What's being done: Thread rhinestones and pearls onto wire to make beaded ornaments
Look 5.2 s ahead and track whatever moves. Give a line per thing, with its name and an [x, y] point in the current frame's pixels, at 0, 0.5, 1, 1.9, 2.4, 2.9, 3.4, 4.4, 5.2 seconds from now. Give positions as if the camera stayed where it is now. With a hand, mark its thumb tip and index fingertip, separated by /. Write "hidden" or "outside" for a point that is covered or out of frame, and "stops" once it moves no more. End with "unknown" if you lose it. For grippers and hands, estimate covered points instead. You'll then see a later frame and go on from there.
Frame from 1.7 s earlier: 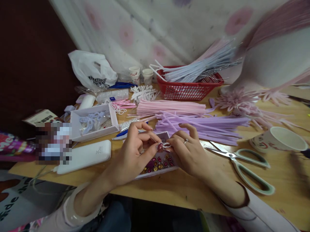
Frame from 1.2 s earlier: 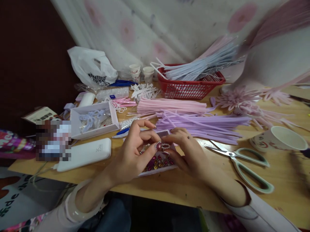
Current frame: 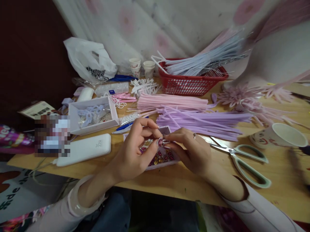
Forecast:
wire with pearl loop: [164, 141] [166, 145] [164, 145] [163, 145] [162, 149] [161, 143] [159, 144] [122, 138] [123, 140]
left hand: [157, 140]/[155, 129] [160, 147]/[159, 135] [162, 143]/[157, 132] [155, 143]/[153, 134] [156, 147]/[158, 138] [154, 144]/[151, 133] [151, 141]/[147, 132] [120, 137]/[115, 130] [120, 137]/[115, 132]
right hand: [168, 144]/[166, 143] [168, 145]/[167, 149] [169, 149]/[166, 152] [166, 146]/[170, 161] [162, 154]/[168, 167] [164, 146]/[164, 145] [164, 144]/[163, 147] [138, 155]/[136, 159] [161, 133]/[158, 137]

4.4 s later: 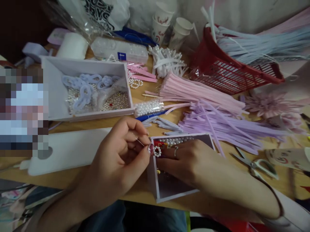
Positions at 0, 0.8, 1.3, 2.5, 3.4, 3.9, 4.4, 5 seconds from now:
wire with pearl loop: [157, 151] [154, 151] [154, 152] [161, 156] [186, 169] [186, 165] [189, 168] [191, 162]
small lavender box of rhinestones and pearls: [182, 168] [184, 168] [189, 167] [194, 177] stops
left hand: [148, 145]/[146, 135] [147, 144]/[141, 136] [147, 143]/[139, 137] [151, 149]/[150, 139] [180, 170]/[185, 164] [178, 167]/[184, 161] [181, 169]/[192, 172] [174, 155]/[188, 159]
right hand: [163, 166]/[158, 168] [201, 143]/[190, 144] [216, 136]/[201, 141] [193, 163]/[197, 171] [197, 177]/[195, 179] [195, 177]/[197, 165] [200, 170]/[200, 154] [200, 161]/[200, 151]

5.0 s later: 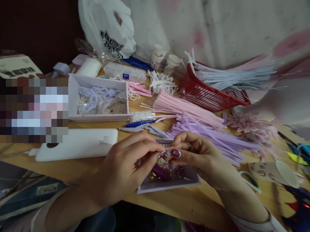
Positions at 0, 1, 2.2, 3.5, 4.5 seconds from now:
wire with pearl loop: [167, 154] [164, 153] [171, 168] [198, 181] [193, 173]
left hand: [155, 149]/[165, 152] [154, 148]/[161, 151] [169, 169]/[169, 170] [198, 183]/[196, 187] [189, 174]/[188, 180]
right hand: [173, 152]/[175, 147] [167, 158]/[161, 159] [184, 167]/[176, 163] [204, 179]/[199, 179] [193, 174]/[193, 171]

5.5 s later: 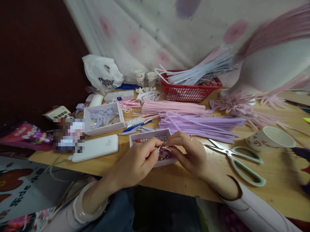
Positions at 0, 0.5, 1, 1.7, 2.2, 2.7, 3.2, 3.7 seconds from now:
wire with pearl loop: [163, 148] [163, 148] [164, 152] [166, 157] [168, 159] [171, 153] [169, 158] [173, 157]
left hand: [158, 149]/[164, 152] [161, 149]/[163, 154] [159, 157]/[157, 159] [161, 162]/[161, 167] [165, 166]/[161, 166] [166, 157]/[161, 159] [168, 162]/[165, 165] [167, 163]/[166, 170]
right hand: [169, 147]/[166, 149] [168, 146]/[169, 150] [166, 153]/[159, 149] [166, 156]/[169, 161] [169, 156]/[168, 161] [174, 154]/[168, 147] [168, 160]/[169, 160] [181, 151]/[173, 158]

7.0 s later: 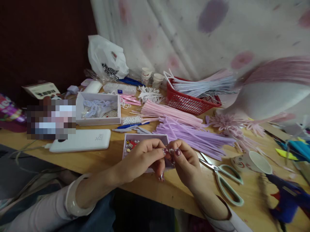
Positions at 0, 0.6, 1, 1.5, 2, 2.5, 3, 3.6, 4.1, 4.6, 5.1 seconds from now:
wire with pearl loop: [169, 151] [171, 154] [161, 146] [141, 143] [139, 144] [141, 145] [143, 141] [146, 140] [146, 138] stops
left hand: [170, 151]/[165, 157] [167, 154]/[164, 160] [154, 145]/[154, 154] [136, 141]/[133, 148] [136, 141]/[132, 148] [139, 142]/[138, 151] [140, 140]/[137, 147] [143, 138]/[146, 138] [141, 134]/[144, 138] stops
right hand: [174, 151]/[172, 155] [172, 145]/[171, 158] [179, 141]/[177, 149] [162, 150]/[161, 152] [157, 156]/[156, 162] [150, 145]/[145, 145] [147, 146]/[147, 144] [148, 141]/[154, 138] [146, 137]/[154, 137] [146, 138]/[153, 138] [150, 132]/[150, 133]

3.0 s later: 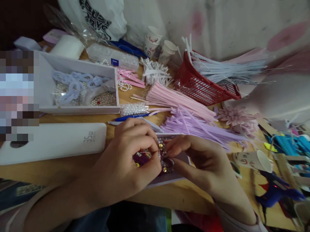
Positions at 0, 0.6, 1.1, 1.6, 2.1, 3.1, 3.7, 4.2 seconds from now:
wire with pearl loop: [162, 151] [168, 151] [167, 148] [165, 147] [163, 146] [179, 156] [195, 160] [196, 161]
left hand: [157, 149]/[155, 163] [162, 146]/[167, 147] [158, 140]/[163, 147] [156, 140]/[160, 146] [156, 138]/[160, 143] [170, 148]/[173, 155] [186, 152]/[190, 161] [185, 155]/[187, 161]
right hand: [168, 159]/[169, 157] [172, 153]/[177, 147] [171, 150]/[178, 147] [170, 152]/[175, 147] [175, 140]/[171, 139] [178, 168]/[174, 160] [197, 148]/[188, 173] [209, 161]/[193, 168]

